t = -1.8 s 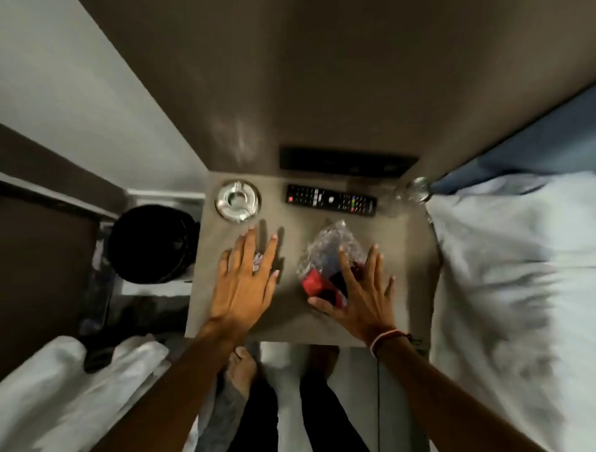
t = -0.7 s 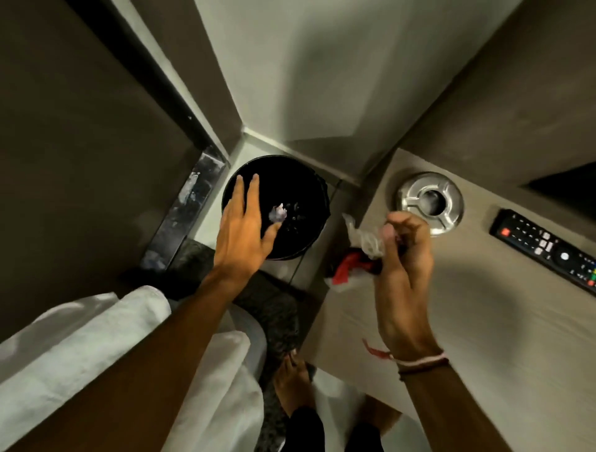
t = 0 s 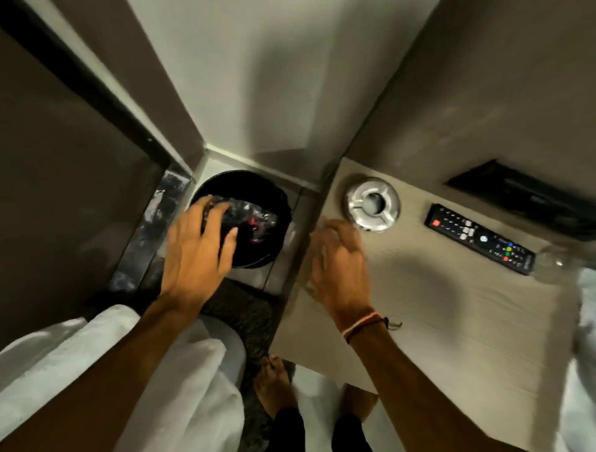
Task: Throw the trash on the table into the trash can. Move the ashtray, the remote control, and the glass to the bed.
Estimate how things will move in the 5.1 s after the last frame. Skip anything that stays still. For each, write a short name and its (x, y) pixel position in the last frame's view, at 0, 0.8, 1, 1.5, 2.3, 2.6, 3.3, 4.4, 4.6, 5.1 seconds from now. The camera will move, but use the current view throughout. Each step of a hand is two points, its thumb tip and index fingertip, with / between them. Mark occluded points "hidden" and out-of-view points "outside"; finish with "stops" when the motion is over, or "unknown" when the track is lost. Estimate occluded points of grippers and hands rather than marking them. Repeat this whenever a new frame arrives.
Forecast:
round metal ashtray: (372, 204) (372, 204) (372, 204) (382, 210) outside outside hidden outside outside hidden
black remote control: (481, 240) (481, 240) (481, 240) (468, 256) outside outside hidden outside outside hidden
clear drinking glass: (559, 265) (559, 265) (559, 265) (559, 265) (559, 265) hidden hidden outside outside hidden
left hand: (230, 228)/(222, 207) (453, 263)/(422, 203) (435, 249)/(424, 192) (395, 244)/(401, 194) outside outside outside outside outside outside
right hand: (316, 254)/(314, 240) (506, 300)/(547, 270) (503, 287)/(532, 250) (484, 282)/(496, 259) outside outside outside outside outside outside

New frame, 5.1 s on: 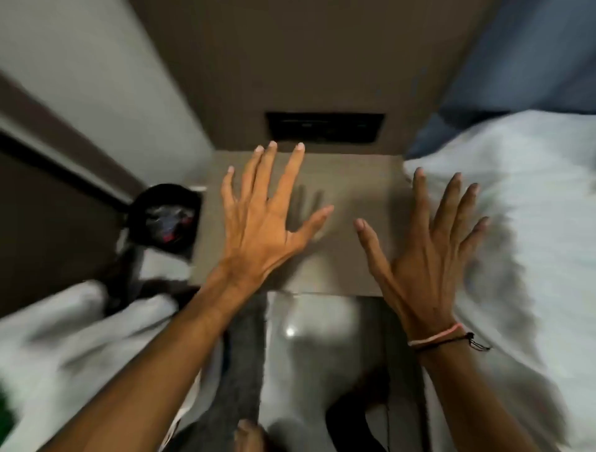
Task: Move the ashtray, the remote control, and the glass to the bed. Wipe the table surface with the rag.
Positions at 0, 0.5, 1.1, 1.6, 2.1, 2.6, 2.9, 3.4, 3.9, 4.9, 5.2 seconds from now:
green rag: (6, 415) outside (39, 320) (386, 247) (331, 266) (214, 240) (361, 240) (301, 209) (230, 201) (216, 187) (280, 197)
left hand: (326, 207)/(295, 150) outside (47, 343)/(46, 264) (272, 266)/(254, 247) (202, 262)/(192, 232) (174, 248)/(163, 221) (252, 223)/(245, 196) (232, 202)/(220, 179) (189, 199)/(178, 173) (168, 187)/(151, 169) (172, 190)/(156, 170)
right hand: (360, 219)/(424, 171) outside (37, 311)/(74, 294) (382, 272)/(396, 247) (306, 279)/(330, 250) (197, 242)/(208, 220) (351, 243)/(367, 229) (270, 211)/(291, 190) (209, 202)/(219, 183) (187, 191)/(193, 169) (253, 204)/(260, 186)

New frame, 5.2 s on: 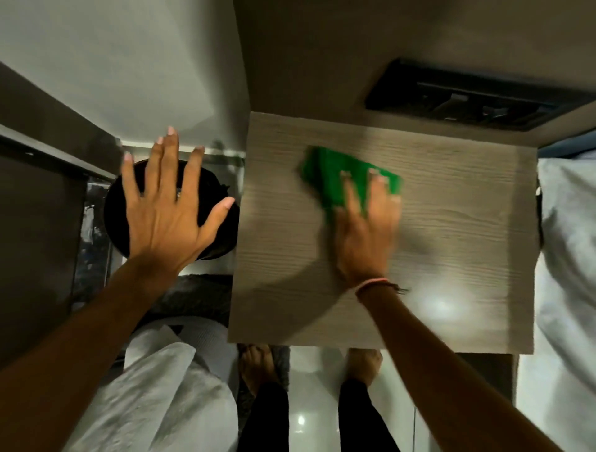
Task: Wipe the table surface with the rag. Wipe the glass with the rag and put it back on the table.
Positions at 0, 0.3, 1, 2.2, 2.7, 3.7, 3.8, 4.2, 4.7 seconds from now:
clear drinking glass: hidden hidden outside outside (476, 224) (442, 193) (431, 196) (387, 255) (389, 231)
green rag: (349, 182) (460, 201) (225, 181) (225, 181) (280, 200) (372, 218) (355, 228) (388, 201) (395, 157)
left hand: (227, 191)/(192, 145) (274, 204)/(243, 151) (511, 235)/(511, 136) outside (279, 205)/(298, 151) (381, 266)/(458, 225) (362, 269)/(442, 230) (397, 240)/(463, 205) (393, 207)/(468, 151)
right hand: (342, 210)/(352, 181) (438, 218)/(462, 197) (595, 237)/outside outside (549, 215)/(459, 194) (473, 210)/(426, 194) (468, 205)/(424, 193) (456, 205)/(420, 191) (459, 193)/(413, 178)

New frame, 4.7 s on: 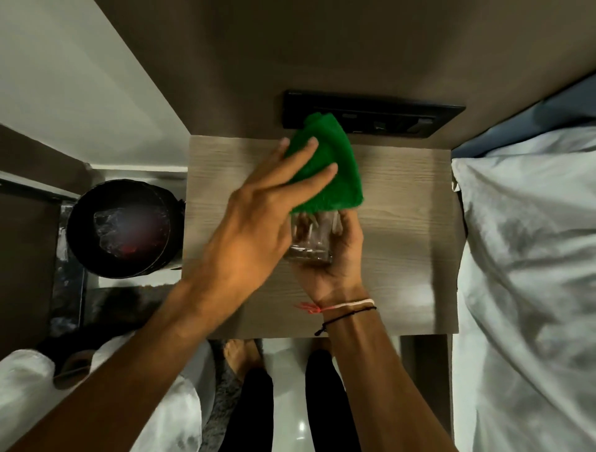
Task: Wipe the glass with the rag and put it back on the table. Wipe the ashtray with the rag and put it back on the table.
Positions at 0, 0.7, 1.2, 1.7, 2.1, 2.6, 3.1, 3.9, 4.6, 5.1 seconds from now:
round metal ashtray: hidden hidden hidden hidden hidden outside outside outside (316, 217) (271, 237)
clear drinking glass: (314, 231) (401, 212) (446, 202) (459, 161) (454, 155) (441, 151) stops
green rag: (324, 166) (349, 227) (313, 235) (305, 237) (302, 231) (468, 178) outside (523, 159) (279, 205) (319, 141)
left hand: (275, 211)/(321, 164) (316, 248)/(369, 225) (298, 241)/(363, 211) (303, 236)/(363, 205) (309, 237)/(365, 204) (526, 207)/outside outside (585, 193)/outside (172, 260)/(240, 199) (240, 187)/(289, 120)
right hand: (328, 197)/(302, 186) (367, 229)/(352, 217) (455, 187)/(416, 185) (457, 147)/(433, 148) (464, 155)/(418, 153) outside outside outside (371, 185)/(313, 183) (335, 211)/(272, 204)

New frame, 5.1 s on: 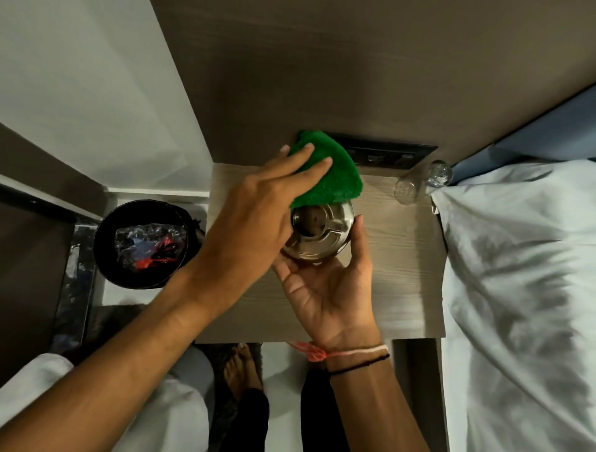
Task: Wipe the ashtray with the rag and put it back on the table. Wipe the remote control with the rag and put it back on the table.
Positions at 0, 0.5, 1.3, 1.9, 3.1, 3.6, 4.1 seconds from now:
round metal ashtray: (315, 226) (369, 204) (249, 194) (247, 185) hidden hidden (248, 193)
green rag: (324, 171) (346, 228) (204, 262) (195, 253) outside outside outside
left hand: (281, 199)/(318, 153) (307, 256)/(353, 227) (175, 280)/(209, 243) (175, 265)/(201, 234) outside outside outside
right hand: (348, 218)/(296, 215) (379, 219)/(330, 210) (269, 175)/(244, 200) (249, 184)/(270, 185) outside outside outside

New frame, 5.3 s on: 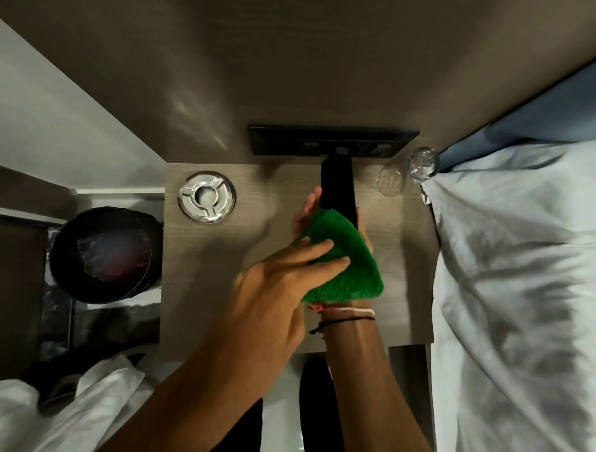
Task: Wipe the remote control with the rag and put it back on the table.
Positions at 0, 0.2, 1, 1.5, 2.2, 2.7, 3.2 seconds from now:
black remote control: (387, 237) (342, 208) (298, 267) (315, 238) (313, 198) (306, 197) (180, 305)
green rag: (341, 259) (303, 274) (313, 222) (279, 317) (203, 259) (206, 249) outside
left hand: (289, 299)/(348, 258) (256, 291)/(319, 252) (272, 252)/(317, 206) (219, 334)/(288, 305) (184, 274)/(213, 235) (199, 256)/(212, 225) outside

